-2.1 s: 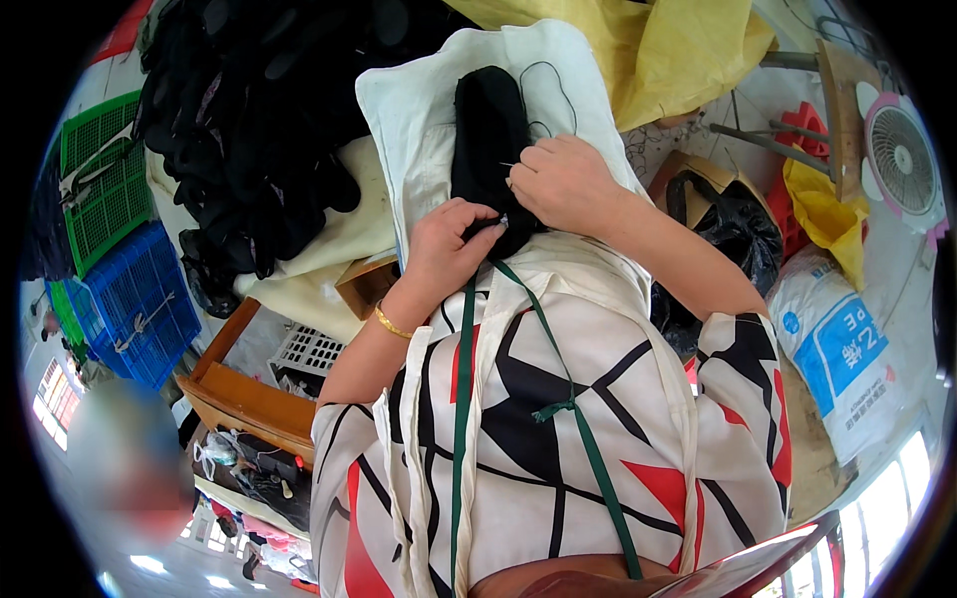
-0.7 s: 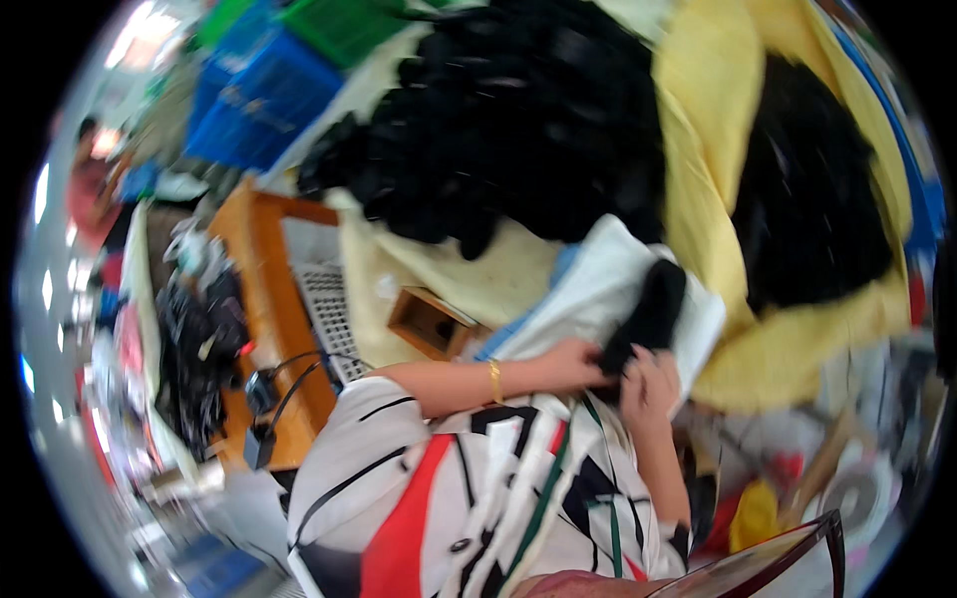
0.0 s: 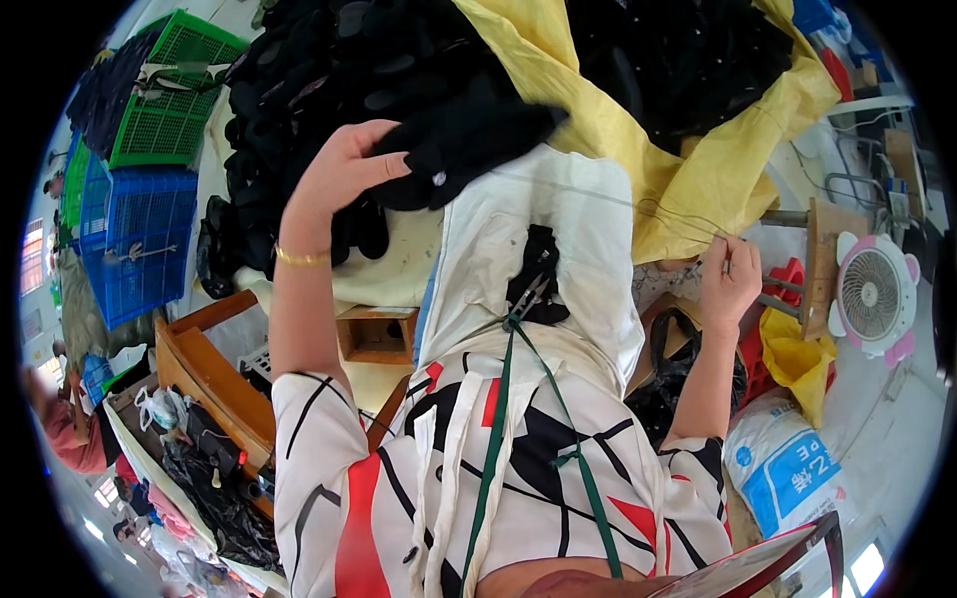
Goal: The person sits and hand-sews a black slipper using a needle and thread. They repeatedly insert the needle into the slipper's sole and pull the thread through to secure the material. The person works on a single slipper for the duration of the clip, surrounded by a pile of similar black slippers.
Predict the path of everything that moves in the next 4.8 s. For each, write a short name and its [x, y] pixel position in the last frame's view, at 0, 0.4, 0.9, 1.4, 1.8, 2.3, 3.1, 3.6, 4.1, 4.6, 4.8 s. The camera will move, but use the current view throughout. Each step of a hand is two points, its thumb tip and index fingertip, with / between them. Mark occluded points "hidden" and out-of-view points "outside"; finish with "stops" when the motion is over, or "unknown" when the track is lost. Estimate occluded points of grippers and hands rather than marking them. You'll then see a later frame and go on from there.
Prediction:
black slipper: [464, 147] [501, 246] [503, 244] [502, 242] [500, 248] [503, 246] [500, 247] [507, 253] [494, 255] stops
needle with black thread: [721, 236] [636, 249] [505, 188] [513, 197] [507, 231] [546, 176] [560, 226] [613, 246] [489, 222] stops
left hand: [410, 167]/[422, 150] [487, 161]/[481, 163] [485, 217]/[478, 202] [484, 227]/[478, 212] [483, 209]/[472, 210] [481, 195]/[475, 211] [467, 207]/[468, 201] [503, 207]/[471, 205] [474, 207]/[467, 214] stops
right hand: [716, 239]/[718, 245] [638, 256]/[645, 253] [502, 209]/[502, 191] [500, 223]/[505, 212] [496, 237]/[516, 235] [553, 156]/[538, 176] [575, 212]/[561, 224] [612, 247]/[613, 240] [501, 232]/[502, 229] stops

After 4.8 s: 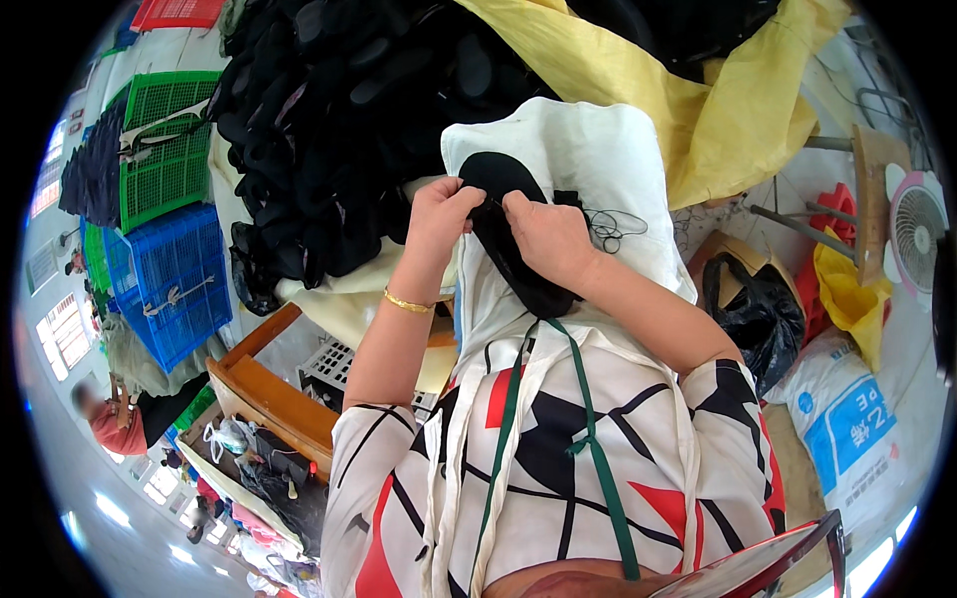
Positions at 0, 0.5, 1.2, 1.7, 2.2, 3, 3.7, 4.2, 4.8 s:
black slipper: [513, 239] [516, 239] [518, 236] [521, 235] [524, 236] [500, 234] [539, 295] [543, 290] [533, 291]
needle with black thread: [498, 203] [494, 190] [542, 166] [885, 300] [556, 201] [532, 193] [691, 212] [728, 212] [564, 241]
left hand: [480, 191]/[479, 199] [483, 188]/[486, 193] [487, 189]/[485, 194] [492, 188]/[483, 198] [495, 208]/[495, 187] [485, 195]/[499, 166] [565, 239]/[556, 243] [570, 259]/[559, 267] [549, 250]/[540, 253]
right hand: [512, 216]/[517, 210] [505, 198]/[511, 188] [559, 126]/[554, 143] [873, 262]/[871, 253] [565, 202]/[573, 198] [561, 173]/[559, 207] [681, 228]/[671, 223] [730, 222]/[728, 213] [579, 241]/[581, 238]

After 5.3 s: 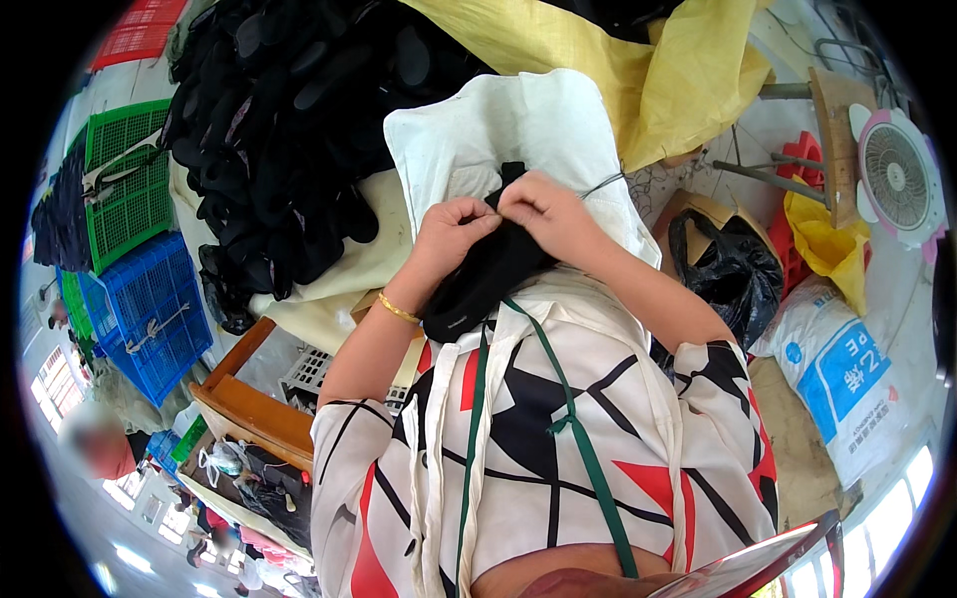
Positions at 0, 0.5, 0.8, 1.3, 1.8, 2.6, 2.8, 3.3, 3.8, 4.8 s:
needle with black thread: [498, 212] [795, 213] [822, 228] [863, 250] [581, 203] [507, 209] [507, 214] [549, 188] [856, 200] [906, 160]
left hand: [495, 220]/[496, 219] [481, 211]/[479, 223] [498, 211]/[476, 223] [504, 212]/[487, 183] [487, 194]/[485, 187] [502, 228]/[499, 238] [497, 213]/[495, 218] [502, 223]/[500, 221] [506, 224]/[504, 223] [509, 212]/[505, 208]
right hand: [506, 207]/[509, 206] [798, 204]/[794, 210] [818, 224]/[819, 226] [847, 251]/[850, 248] [591, 214]/[588, 197] [528, 209]/[528, 208] [525, 213]/[526, 211] [560, 172]/[556, 174] [869, 198]/[864, 200] [902, 151]/[909, 150]

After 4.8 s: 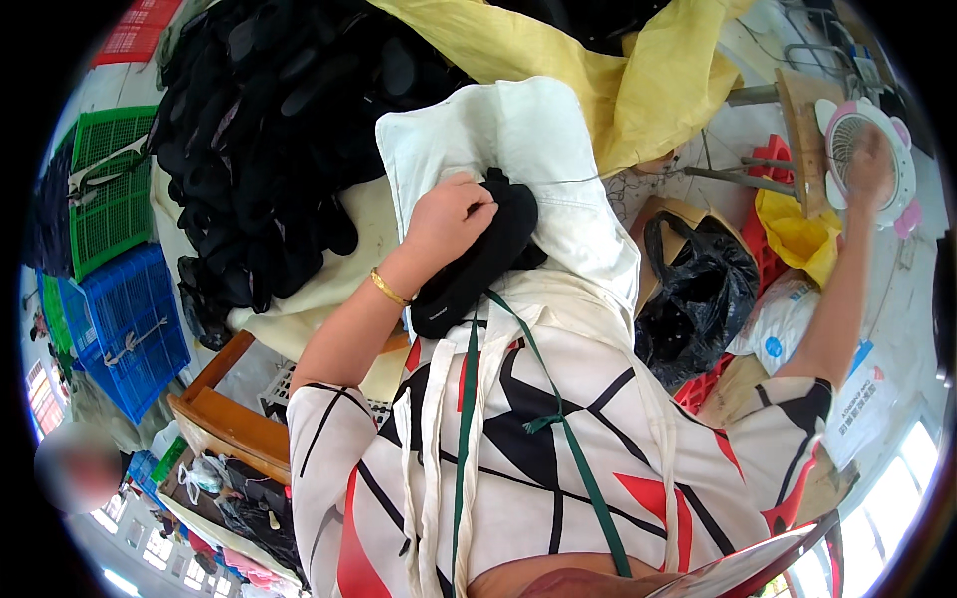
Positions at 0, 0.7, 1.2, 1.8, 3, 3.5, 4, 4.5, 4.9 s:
black slipper: [477, 260] [465, 258] [473, 255] [473, 258] [484, 260] [466, 210] [446, 221] [460, 222] [469, 217]
needle with black thread: [867, 138] [557, 137] stops
metal thread snips: hidden hidden [534, 252] [511, 209] [529, 247] stops
left hand: [491, 210]/[487, 207] [469, 194]/[470, 196] [477, 194]/[476, 197] [483, 197]/[482, 201] [507, 245]/[493, 251] [475, 237]/[479, 229] [487, 228]/[459, 241] [483, 223]/[466, 228] [463, 207]/[456, 218]
right hand: [863, 131]/[870, 129] [523, 242]/[541, 232] [536, 261]/[543, 271] [511, 216]/[531, 211] [553, 224]/[555, 213] [543, 169]/[545, 169] [503, 189]/[515, 191] [470, 182]/[483, 187] [490, 166]/[487, 157]

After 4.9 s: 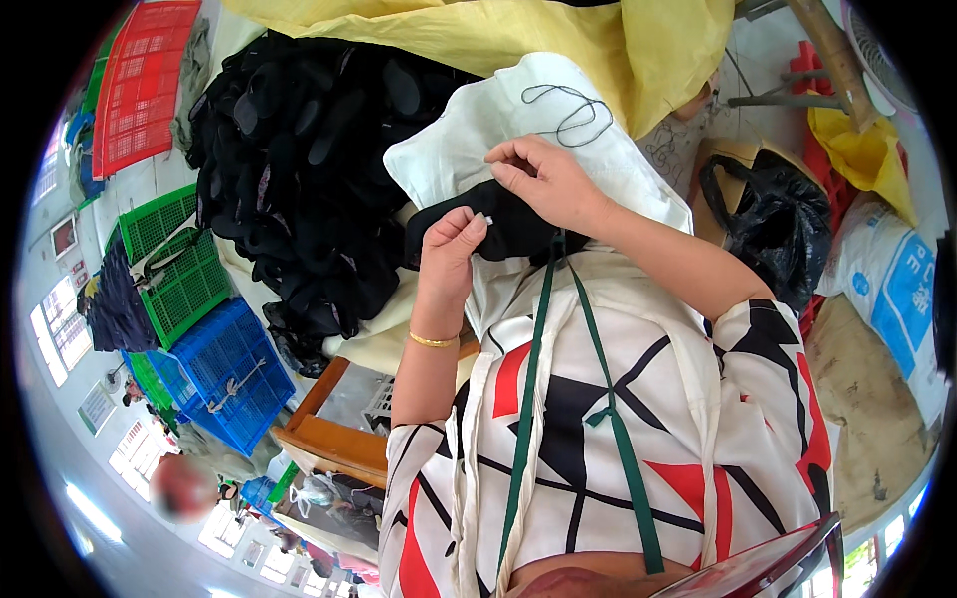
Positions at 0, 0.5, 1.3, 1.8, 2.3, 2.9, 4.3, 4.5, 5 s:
needle with black thread: [570, 115] [570, 115] [550, 89] [561, 101] [571, 108] [558, 130] [568, 291] [563, 302] [566, 315]
small black bow with rhinestone: hidden hidden hidden hidden hidden [519, 207] [564, 300] [563, 308] [567, 320]
left hand: [484, 216]/[481, 228] [484, 218]/[474, 236] [490, 217]/[486, 210] [504, 175]/[493, 162] [441, 196]/[432, 201] [515, 216]/[514, 211] [547, 297]/[546, 288] [553, 306]/[548, 296] [561, 321]/[560, 311]
right hand: [497, 169]/[495, 159] [514, 210]/[532, 205] [559, 68]/[555, 86] [602, 133]/[597, 150] [612, 147]/[606, 157] [574, 221]/[570, 186] [588, 290]/[578, 283] [588, 298]/[576, 292] [585, 308]/[576, 305]

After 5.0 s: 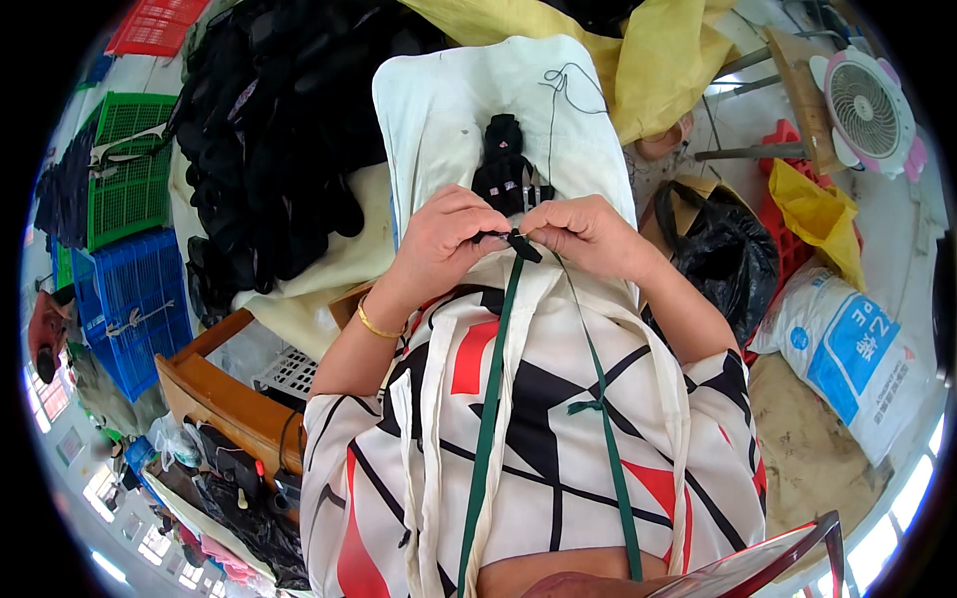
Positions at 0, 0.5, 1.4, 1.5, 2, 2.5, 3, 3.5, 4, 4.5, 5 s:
needle with black thread: [511, 235] [523, 243] [530, 204] [626, 178] [837, 248] [573, 182] [608, 179] [606, 190] [578, 178] [569, 160] [576, 152]
small black bow with rhinestone: [511, 242] [520, 251] [483, 193] [471, 193] [432, 162] [513, 209] [548, 204] [562, 214] [549, 197] [552, 167] [559, 153]
left hand: [503, 245]/[507, 226] [517, 260]/[516, 241] [488, 200]/[487, 183] [474, 195]/[471, 182] [432, 167]/[423, 166] [513, 215]/[505, 208] [545, 214]/[534, 203] [559, 222]/[550, 209] [543, 208]/[536, 196] [500, 157]/[499, 154] [463, 132]/[466, 136]
right hand: [533, 236]/[523, 231] [530, 240]/[522, 222] [550, 180]/[544, 200] [649, 140]/[645, 156] [840, 242]/[835, 246] [577, 191]/[575, 188] [619, 183]/[613, 176] [614, 190]/[609, 182] [579, 182]/[579, 170] [567, 169]/[572, 161] [573, 156]/[576, 152]

